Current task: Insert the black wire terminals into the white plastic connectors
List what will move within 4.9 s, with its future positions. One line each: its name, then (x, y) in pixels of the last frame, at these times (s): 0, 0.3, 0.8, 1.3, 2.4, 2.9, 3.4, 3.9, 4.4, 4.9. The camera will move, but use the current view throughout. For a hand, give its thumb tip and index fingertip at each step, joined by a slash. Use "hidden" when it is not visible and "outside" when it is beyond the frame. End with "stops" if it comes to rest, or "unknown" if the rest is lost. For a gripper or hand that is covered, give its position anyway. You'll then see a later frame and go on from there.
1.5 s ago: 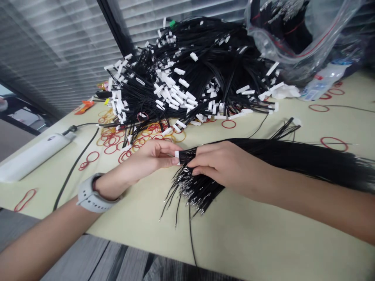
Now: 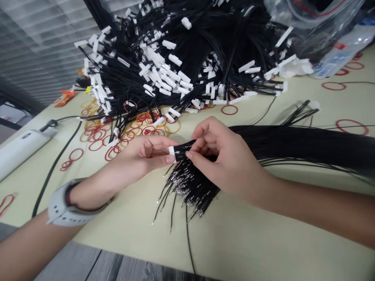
right hand: (193, 153)/(194, 142) (194, 154)/(194, 142) (194, 156)/(192, 146) (194, 157)/(192, 144) (191, 153)/(186, 144) (191, 155)/(182, 145) (193, 155)/(191, 146) (193, 155)/(191, 144) (191, 156)/(191, 144) (195, 156)/(188, 151)

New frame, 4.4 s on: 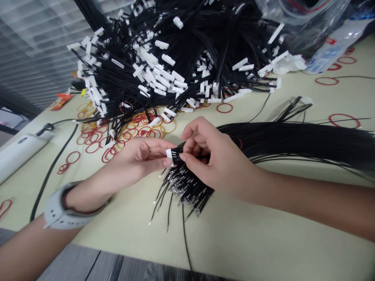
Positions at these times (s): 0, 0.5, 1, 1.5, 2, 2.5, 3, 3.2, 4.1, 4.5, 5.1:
black wire with metal terminal: (180, 155) (179, 155) (180, 156) (178, 157) (181, 140) (176, 150) (176, 155) (176, 155) (174, 161) (172, 158) (243, 135)
left hand: (176, 161)/(184, 149) (176, 162)/(186, 148) (176, 165)/(186, 149) (178, 165)/(190, 150) (175, 155)/(179, 144) (173, 156)/(178, 144) (174, 160)/(179, 148) (174, 160)/(179, 151) (174, 161)/(180, 152) (174, 163)/(182, 153) (175, 156)/(181, 145)
right hand: (186, 156)/(185, 143) (190, 155)/(182, 150) (192, 156)/(181, 151) (187, 156)/(179, 151) (188, 144)/(176, 145) (186, 152)/(182, 156) (187, 156)/(181, 160) (188, 157)/(182, 160) (185, 163)/(176, 165) (179, 156)/(172, 160) (251, 133)/(244, 139)

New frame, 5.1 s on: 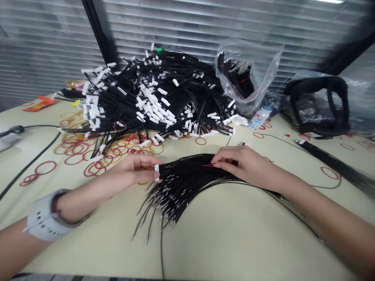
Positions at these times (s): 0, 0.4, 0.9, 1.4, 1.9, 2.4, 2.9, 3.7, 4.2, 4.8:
white plastic connector with black wires: (157, 170) (157, 170) (158, 172) (157, 172) (159, 174) (160, 176) (160, 177) (160, 177) (162, 183) (163, 176)
black wire with metal terminal: (212, 164) (265, 120) hidden hidden hidden hidden hidden hidden hidden hidden
black wire with metal terminal: hidden hidden (183, 189) (178, 180) (177, 177) (175, 177) (174, 178) (169, 180) (167, 186) (172, 178)
left hand: (163, 175)/(169, 167) (162, 173)/(166, 165) (159, 176)/(168, 166) (160, 177)/(166, 168) (162, 177)/(169, 169) (164, 179)/(169, 169) (165, 180)/(170, 171) (165, 181)/(169, 170) (164, 190)/(172, 175) (167, 179)/(174, 170)
right hand: (216, 164)/(212, 167) (263, 117)/(268, 114) (184, 187)/(187, 193) (183, 181)/(180, 183) (179, 177)/(179, 185) (181, 176)/(181, 184) (181, 176)/(180, 185) (175, 179)/(172, 187) (171, 185)/(173, 191) (177, 179)/(179, 186)

